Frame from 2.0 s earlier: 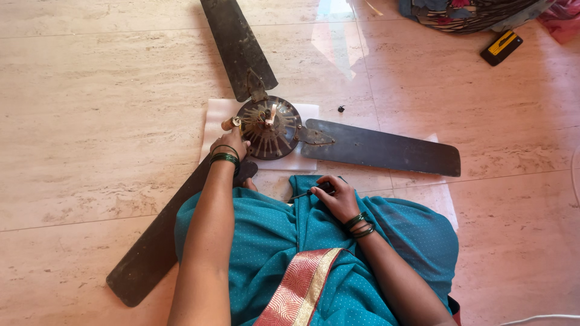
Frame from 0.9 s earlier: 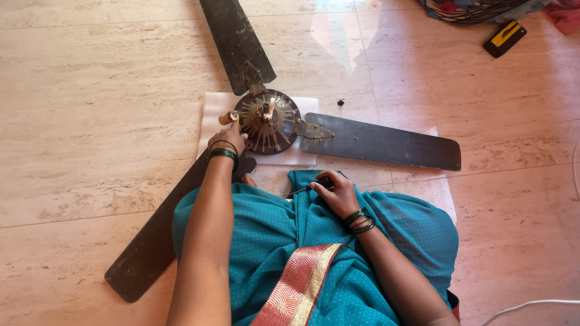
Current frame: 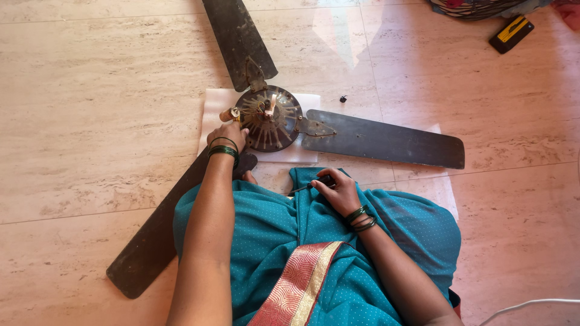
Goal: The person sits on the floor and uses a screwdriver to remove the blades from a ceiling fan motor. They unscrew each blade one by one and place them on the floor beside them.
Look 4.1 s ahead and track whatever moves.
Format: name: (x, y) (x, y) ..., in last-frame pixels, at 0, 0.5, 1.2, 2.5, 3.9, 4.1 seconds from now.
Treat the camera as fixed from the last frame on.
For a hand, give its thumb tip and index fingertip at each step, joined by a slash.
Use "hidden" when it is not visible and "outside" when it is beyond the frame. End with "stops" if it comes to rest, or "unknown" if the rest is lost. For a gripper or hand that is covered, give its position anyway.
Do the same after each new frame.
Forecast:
left hand: (246, 130)/(238, 134) (251, 135)/(232, 127) (250, 128)/(235, 133) (247, 130)/(238, 131) (237, 115)/(232, 121) (216, 112)/(219, 113)

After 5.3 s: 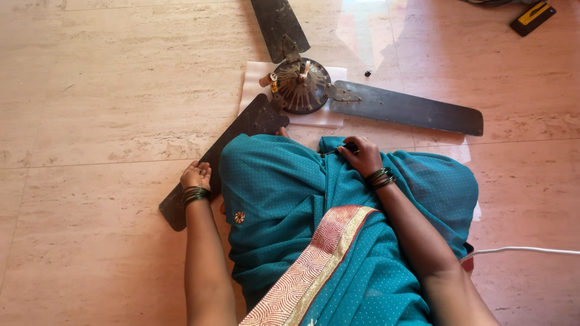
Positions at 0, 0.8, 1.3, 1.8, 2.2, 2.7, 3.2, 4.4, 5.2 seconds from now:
black-handled screwdriver: (343, 149) (341, 146) (341, 144) (341, 141) (342, 142) (343, 142) (346, 136) (349, 134) (351, 132)
dark fan blade with bracket: (216, 158) (216, 158) (216, 158) (216, 158) (216, 158) (216, 158) (216, 158) (211, 157) (208, 167)
small metal screws: hidden hidden (172, 164) (171, 165) (170, 165) (171, 163) hidden (161, 157) (161, 157)
left hand: (194, 164)/(197, 158) (175, 160)/(173, 158) (177, 164)/(174, 163) (172, 169)/(172, 164) (169, 168)/(172, 163) (178, 162)/(166, 159) (181, 153)/(166, 147) (240, 126)/(228, 120) (210, 130)/(204, 127)
right hand: (340, 148)/(346, 141) (338, 146)/(344, 139) (339, 144)/(344, 138) (338, 142)/(344, 136) (340, 142)/(345, 137) (340, 142)/(346, 137) (346, 136)/(351, 128) (349, 131)/(355, 122) (351, 131)/(357, 122)

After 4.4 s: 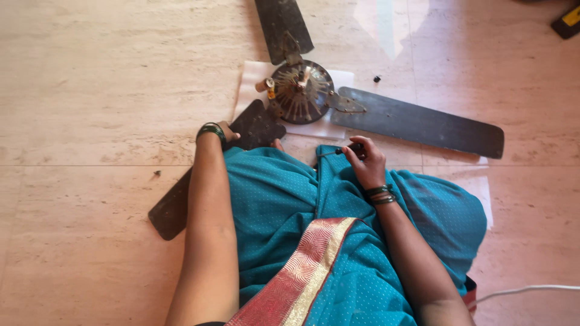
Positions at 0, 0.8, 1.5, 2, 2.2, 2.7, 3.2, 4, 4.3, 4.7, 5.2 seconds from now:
dark fan blade with bracket: (201, 172) (204, 179) (207, 189) (202, 192) (199, 191) (202, 184) stops
left hand: (239, 137)/(229, 129) (209, 141)/(204, 137) (206, 166)/(184, 158) (219, 195)/(214, 182) (220, 190)/(211, 175) (226, 146)/(217, 136) (278, 121)/(268, 111) (297, 109)/(282, 77) (296, 110)/(276, 83) (294, 109)/(269, 79) (298, 108)/(272, 75)

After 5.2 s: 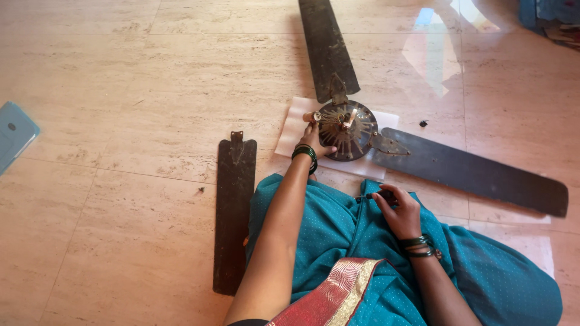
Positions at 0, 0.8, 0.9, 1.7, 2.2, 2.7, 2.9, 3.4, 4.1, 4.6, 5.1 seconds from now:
black-handled screwdriver: (375, 196) (378, 190) (377, 190) (375, 189) (377, 190) (376, 190) (375, 190) (375, 174) (302, 134) (300, 131) (297, 131)
ceiling fan motor with blades: (346, 130) (347, 127) (345, 127) (343, 126) (346, 127) (348, 128) (347, 126) (323, 128) (297, 134) (293, 135) (292, 137)
left hand: (335, 151)/(313, 117) (349, 161)/(328, 154) (346, 157)/(329, 154) (310, 110)/(307, 126) (327, 120)/(311, 123) (343, 131)/(322, 142) (341, 136)/(324, 146) (293, 111)/(289, 115) (281, 105)/(279, 108) stops
right hand: (375, 196)/(382, 186) (375, 191)/(381, 181) (374, 191)/(380, 181) (372, 191)/(378, 181) (374, 191)/(380, 181) (372, 191)/(379, 181) (375, 190)/(381, 181) (372, 178)/(380, 168) (300, 137)/(299, 122) (297, 134)/(298, 121) (294, 135)/(295, 124)

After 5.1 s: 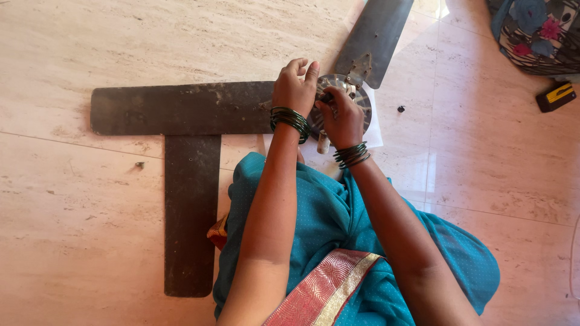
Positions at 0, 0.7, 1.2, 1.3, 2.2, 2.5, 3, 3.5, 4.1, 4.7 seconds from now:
left hand: (317, 62)/(304, 62) (317, 62)/(304, 62) (316, 62)/(304, 62) (317, 62)/(303, 61) (297, 80)/(279, 75) (296, 80)/(279, 74) (298, 80)/(279, 74) (300, 82)/(281, 76) stops
right hand: (320, 103)/(325, 90) (313, 106)/(312, 88) (314, 109)/(310, 90) (313, 109)/(311, 88) (324, 103)/(319, 92) (327, 103)/(336, 96) (329, 99)/(330, 93) (321, 102)/(319, 92) (318, 105)/(323, 100) (323, 101)/(315, 95)

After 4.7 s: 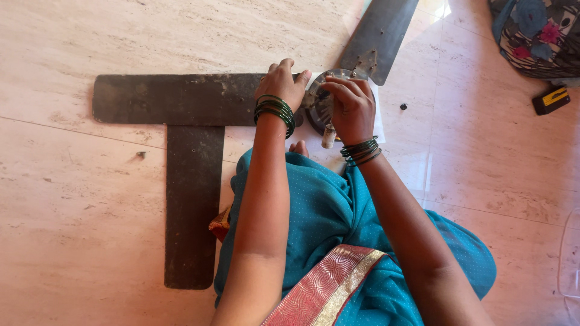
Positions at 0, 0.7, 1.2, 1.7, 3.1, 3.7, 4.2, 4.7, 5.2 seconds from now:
black-handled screwdriver: (327, 95) (323, 94) (325, 96) (332, 97) (399, 151) (395, 154) stops
left hand: (310, 73)/(289, 63) (310, 74)/(290, 64) (310, 74)/(290, 64) (311, 74)/(291, 63) (309, 81)/(310, 77) (312, 83)/(313, 81) (306, 80)/(307, 77) (310, 86)/(314, 80) (319, 71)/(312, 70)
right hand: (332, 90)/(324, 84) (330, 91)/(326, 83) (324, 96)/(325, 85) (326, 98)/(338, 89) (407, 152)/(409, 152) (399, 154)/(403, 153) stops

